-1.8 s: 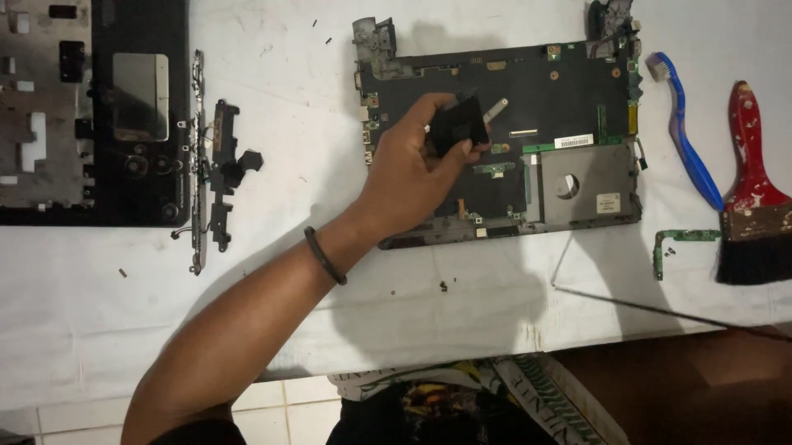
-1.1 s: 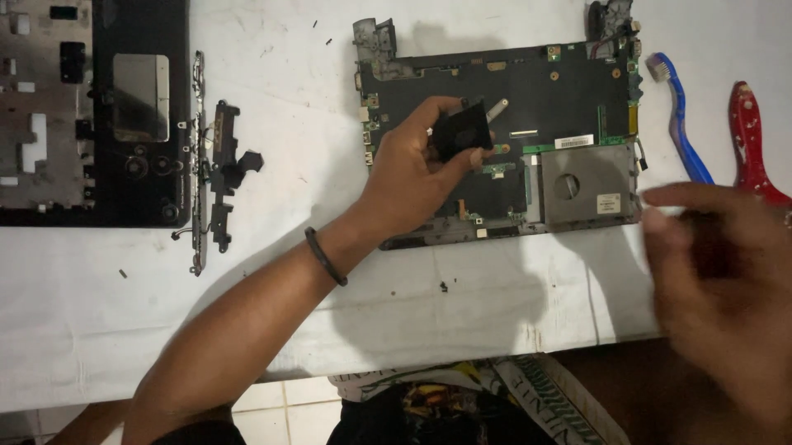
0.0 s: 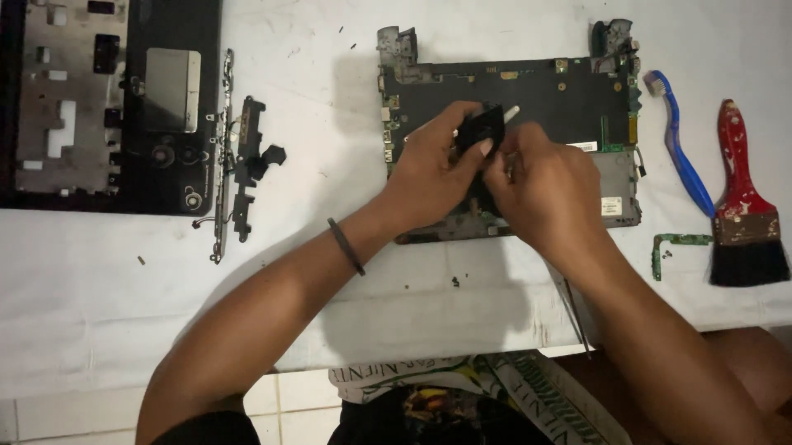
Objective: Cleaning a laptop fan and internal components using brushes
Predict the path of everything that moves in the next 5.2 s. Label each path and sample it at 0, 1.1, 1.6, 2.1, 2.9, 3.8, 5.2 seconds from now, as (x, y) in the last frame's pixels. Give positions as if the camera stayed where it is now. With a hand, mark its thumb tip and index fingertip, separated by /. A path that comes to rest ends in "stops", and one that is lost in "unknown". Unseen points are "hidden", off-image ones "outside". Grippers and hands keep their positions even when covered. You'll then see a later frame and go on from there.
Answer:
long red-handled screwdriver: (574, 311) (686, 272) (694, 298) (674, 297) (498, 294) (495, 296) (698, 287)
black fan cover plate: (480, 130) (489, 134) (498, 144) hidden hidden hidden hidden
round black laptop fan: (476, 138) (488, 143) (499, 149) stops
left hand: (483, 139)/(486, 105) (499, 149)/(503, 119) (504, 155)/(509, 117) (504, 149)/(497, 110) (481, 117)/(474, 88) (484, 121)/(478, 98) (506, 142)/(499, 110)
right hand: (501, 161)/(511, 155) (621, 235)/(623, 233) (612, 241)/(611, 239) (598, 244)/(596, 244) (476, 299)/(477, 292) (478, 300)/(474, 282) (694, 239)/(686, 199)

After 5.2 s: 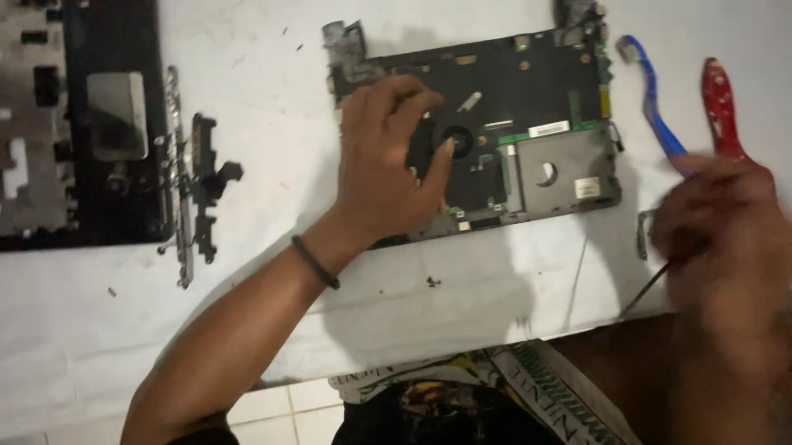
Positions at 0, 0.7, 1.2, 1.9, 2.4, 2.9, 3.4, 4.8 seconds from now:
blue toothbrush: (653, 111) (653, 111) (653, 111) (653, 111) (653, 112) (667, 110) (699, 115) (603, 147)
long red-handled screwdriver: (656, 279) (758, 96) (693, 106) (681, 100) stops
left hand: (450, 138)/(440, 104) (463, 140)/(453, 100) (467, 161)/(459, 110) (471, 168)/(452, 112) (474, 171)/(455, 113) (475, 172)/(453, 110) (475, 171)/(455, 111) (492, 136)/(440, 113)
right hand: (671, 216)/(662, 173) outside (710, 168)/(726, 168) (676, 150)/(713, 127) (668, 156)/(693, 131) (671, 153)/(688, 144) (708, 158)/(726, 154) (634, 185)/(642, 178)

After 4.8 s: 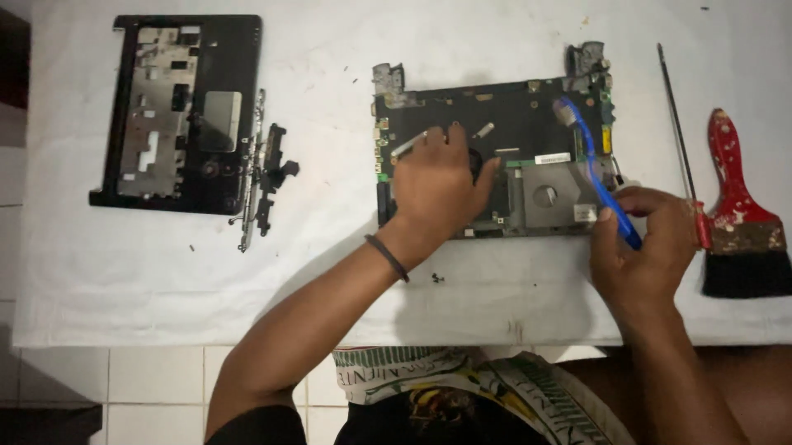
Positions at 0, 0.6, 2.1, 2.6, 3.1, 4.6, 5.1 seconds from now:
blue toothbrush: (593, 176) (576, 182) (503, 216) (498, 212) (503, 207) (485, 226) (491, 218)
black fan cover plate: hidden hidden (468, 160) (460, 157) (468, 162) (433, 149) (446, 164)
left hand: (498, 159)/(456, 137) (497, 163)/(459, 132) (452, 157)/(496, 169) (435, 143)/(490, 138) (443, 152)/(496, 156) (408, 133)/(459, 134) (424, 144)/(478, 142)
right hand: (614, 208)/(623, 204) (595, 213)/(605, 208) (533, 248)/(536, 216) (517, 272)/(516, 231) (531, 248)/(530, 210) (514, 272)/(509, 235) (514, 264)/(508, 227)

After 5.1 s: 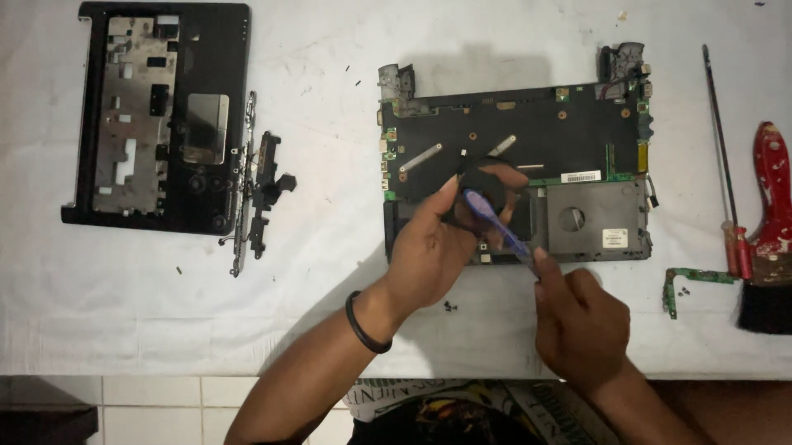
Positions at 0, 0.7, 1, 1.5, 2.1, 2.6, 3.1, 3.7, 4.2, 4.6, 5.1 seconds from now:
blue toothbrush: (514, 241) (529, 231) (519, 254) (499, 267) (519, 253) (501, 268) (494, 272) (523, 241) (519, 247) (490, 276) (545, 249)
black fan cover plate: (478, 200) (483, 200) (469, 203) (465, 199) (461, 209) (467, 226) (480, 228) (476, 227) (465, 205) (461, 208) (482, 199)
left hand: (453, 177)/(516, 176) (442, 168)/(532, 191) (439, 164)/(518, 191) (431, 163)/(503, 193) (422, 168)/(492, 211) (401, 182)/(489, 255) (422, 190)/(504, 253) (412, 184)/(502, 223) (411, 167)/(472, 180) (427, 164)/(488, 195) (445, 183)/(485, 193)
right hand: (539, 294)/(536, 256) (556, 290)/(559, 252) (553, 298)/(554, 260) (540, 310)/(540, 272) (535, 323)/(525, 281) (532, 318)/(527, 278) (532, 314)/(524, 271) (537, 301)/(543, 265) (531, 309)/(527, 279) (520, 326)/(516, 286) (556, 305)/(560, 265)

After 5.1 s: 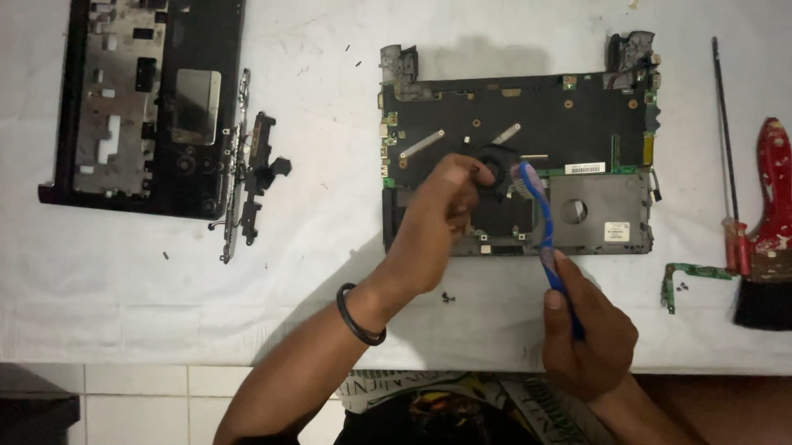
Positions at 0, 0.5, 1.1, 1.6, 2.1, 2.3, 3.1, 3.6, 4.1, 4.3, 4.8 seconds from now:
blue toothbrush: (547, 241) (534, 241) (529, 238) (540, 233) (549, 221) (553, 224) (516, 234) (579, 216) (598, 213) (592, 216) (585, 227)
black fan cover plate: (486, 188) (532, 201) (526, 196) (511, 202) (509, 172) (507, 166) (497, 148) (497, 151) (490, 164) (491, 166) (498, 173)
left hand: (449, 170)/(489, 182) (504, 203)/(520, 176) (500, 206)/(512, 185) (493, 200)/(505, 182) (495, 191)/(493, 173) (491, 184)/(493, 174) (476, 163)/(474, 160) (479, 166)/(475, 165) (476, 168)/(473, 161) (475, 170)/(472, 163) (483, 169)/(479, 158)
right hand: (557, 298)/(562, 257) (543, 296)/(551, 254) (551, 291)/(553, 252) (562, 287)/(569, 247) (577, 278)/(581, 260) (584, 267)/(596, 229) (569, 279)/(570, 248) (584, 272)/(589, 235) (592, 278)/(598, 240) (588, 279)/(592, 239) (585, 291)/(587, 250)

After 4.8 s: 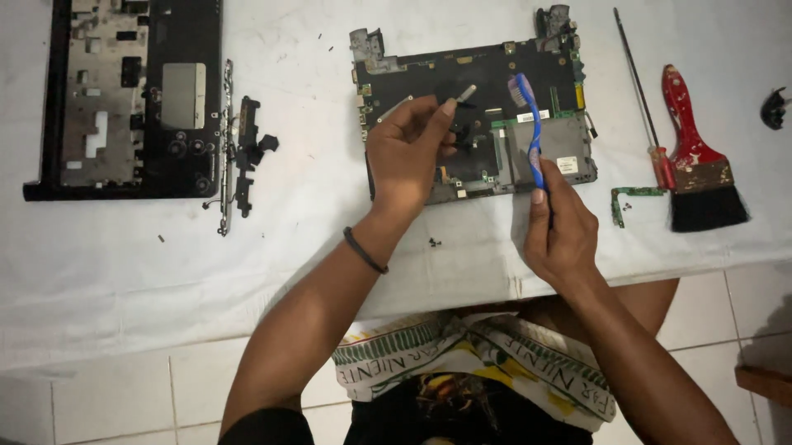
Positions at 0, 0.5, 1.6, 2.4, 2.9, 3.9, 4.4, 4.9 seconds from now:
blue toothbrush: (536, 138) (537, 139) (554, 131) (498, 102) (488, 113) (508, 95) (510, 94) (504, 109)
black fan cover plate: (460, 111) (458, 108) (456, 97) (451, 82) (449, 90) (446, 82) (440, 79) (430, 99)
left hand: (447, 107)/(443, 103) (446, 102)/(442, 100) (443, 97)/(437, 96) (440, 96)/(432, 72) (434, 103)/(433, 77) (427, 105)/(426, 78) (422, 100)/(417, 77) (411, 96)/(405, 87)
right hand: (544, 192)/(541, 159) (545, 194)/(540, 165) (566, 185)/(557, 156) (530, 133)/(519, 106) (519, 138)/(519, 132) (524, 139)/(516, 139) (526, 136)/(524, 133) (535, 141)/(526, 120)

